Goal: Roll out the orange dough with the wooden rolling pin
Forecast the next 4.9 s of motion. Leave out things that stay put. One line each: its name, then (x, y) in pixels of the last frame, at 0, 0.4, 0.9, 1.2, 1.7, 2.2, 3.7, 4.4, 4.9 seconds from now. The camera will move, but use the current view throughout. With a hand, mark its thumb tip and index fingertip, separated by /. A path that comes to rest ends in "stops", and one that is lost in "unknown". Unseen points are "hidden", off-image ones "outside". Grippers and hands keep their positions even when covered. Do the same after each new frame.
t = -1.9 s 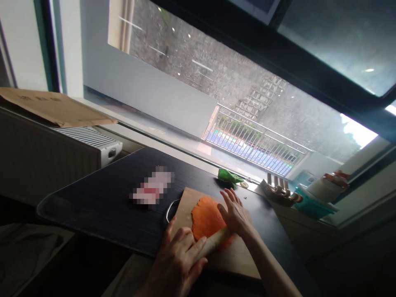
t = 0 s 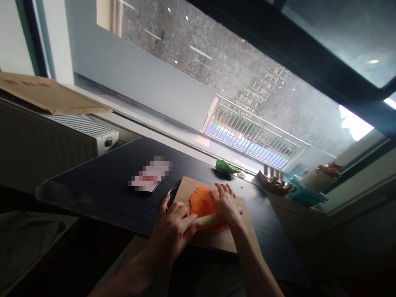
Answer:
wooden rolling pin: (211, 220) (211, 225) (209, 212) (211, 228) (209, 216) (208, 212) (216, 209) (211, 209) (220, 204)
left hand: (198, 221)/(201, 217) (199, 223)/(202, 219) (194, 210)/(198, 210) (198, 226)/(201, 222) (193, 215)/(197, 211) (192, 207)/(195, 208) (217, 190)/(219, 187) (222, 190)/(222, 187) (238, 189)/(234, 184)
right hand: (212, 192)/(216, 185) (216, 198)/(217, 193) (210, 183)/(214, 179) (220, 202)/(220, 197) (213, 186)/(217, 182) (212, 180)/(216, 178) (231, 240)/(223, 223) (247, 210)/(244, 201) (241, 212)/(238, 203)

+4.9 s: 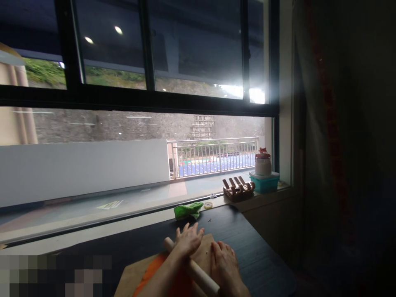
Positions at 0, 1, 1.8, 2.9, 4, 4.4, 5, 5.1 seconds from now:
wooden rolling pin: (191, 266) (187, 278) (190, 276) (182, 285) (192, 268) (181, 291) (191, 269) (188, 275)
left hand: (201, 231)/(199, 227) (193, 242)/(192, 233) (199, 235)/(196, 228) (188, 246)/(187, 239) (203, 228)/(198, 222) (182, 254)/(181, 240) (202, 231)/(196, 223) (195, 239)/(192, 229)
right hand: (216, 255)/(211, 245) (216, 254)/(211, 248) (215, 256)/(212, 248) outside/(190, 291) (212, 291)/(206, 276) outside (212, 296)/(203, 279) outside/(198, 287)

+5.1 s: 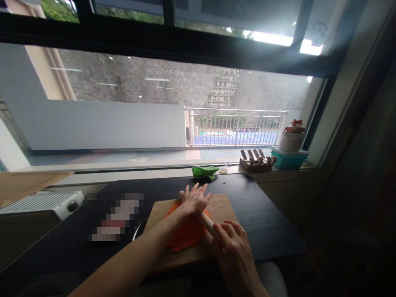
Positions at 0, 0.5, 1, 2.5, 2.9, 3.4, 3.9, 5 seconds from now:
wooden rolling pin: (202, 217) (204, 217) (198, 221) (201, 220) (202, 228) (195, 235) (193, 223) (201, 240)
green plastic bag: (204, 172) (204, 172) (204, 172) (204, 172) (204, 172) (212, 169) stops
left hand: (210, 193)/(207, 186) (210, 195)/(206, 187) (200, 202)/(200, 192) (201, 196)/(201, 189) (175, 223)/(184, 210) (167, 230)/(180, 215) (157, 225)/(167, 214) (159, 267)/(167, 245)
right hand: (219, 239)/(212, 226) (218, 236)/(210, 227) (212, 244)/(204, 231) (214, 240)/(207, 227) (210, 190)/(206, 194) (210, 175)/(210, 178) (186, 194)/(185, 191) (195, 211)/(196, 199)

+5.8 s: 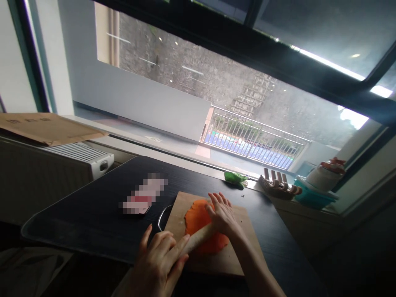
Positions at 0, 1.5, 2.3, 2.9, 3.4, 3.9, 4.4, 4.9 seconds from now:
wooden rolling pin: (201, 236) (202, 234) (207, 237) (212, 227) (212, 227) (214, 233) (216, 240) (212, 237)
green plastic bag: (235, 178) (235, 178) (235, 178) (238, 179) (256, 183) (259, 184) stops
left hand: (182, 254)/(192, 237) (185, 251)/(197, 235) (190, 265)/(205, 247) unknown
right hand: (207, 204)/(209, 195) (206, 204)/(206, 196) (210, 204)/(209, 196) (244, 181)/(241, 177) (258, 186)/(255, 184) (238, 190)/(233, 190) (211, 206)/(211, 200) (208, 205)/(213, 196)

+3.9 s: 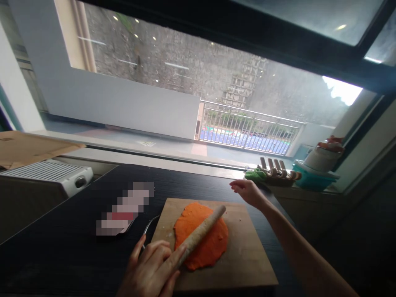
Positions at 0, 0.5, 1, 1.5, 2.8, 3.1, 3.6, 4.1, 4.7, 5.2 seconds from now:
wooden rolling pin: (209, 239) (210, 248) (206, 245) (206, 249) (193, 223) (195, 227) (225, 203) (225, 209) (228, 206) (227, 206)
right hand: (233, 186)/(228, 186) (204, 210)/(204, 201) (201, 208)/(206, 196) (223, 206)/(215, 201) (218, 240)/(214, 225) (226, 231)/(220, 220) (237, 220)/(234, 213) (236, 223)/(235, 218) (236, 219)/(236, 214) (237, 219)/(236, 213)

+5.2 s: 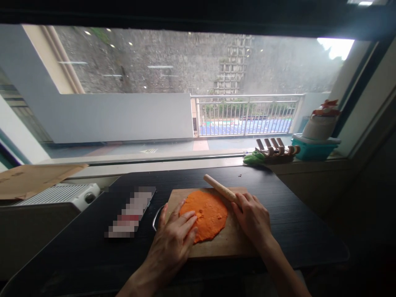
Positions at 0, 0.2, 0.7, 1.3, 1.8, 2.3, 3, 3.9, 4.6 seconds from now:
wooden rolling pin: (226, 192) (225, 190) (214, 206) (215, 208) (202, 226) (217, 201) (212, 196) (210, 201) (209, 202)
left hand: (194, 229)/(201, 215) (195, 227)/(201, 214) (206, 187)/(208, 186) (210, 191)/(206, 186) (190, 218)/(193, 203) (209, 183)/(206, 178) (201, 183)/(195, 176) (199, 188)/(194, 178) (198, 189)/(191, 179)
right hand: (236, 202)/(235, 198) (236, 202)/(235, 197) (229, 208)/(225, 208) (233, 226)/(231, 210) (216, 250)/(214, 230) (213, 186)/(213, 186) (212, 181)/(214, 182) (212, 187)/(214, 186) (212, 188)/(216, 183)

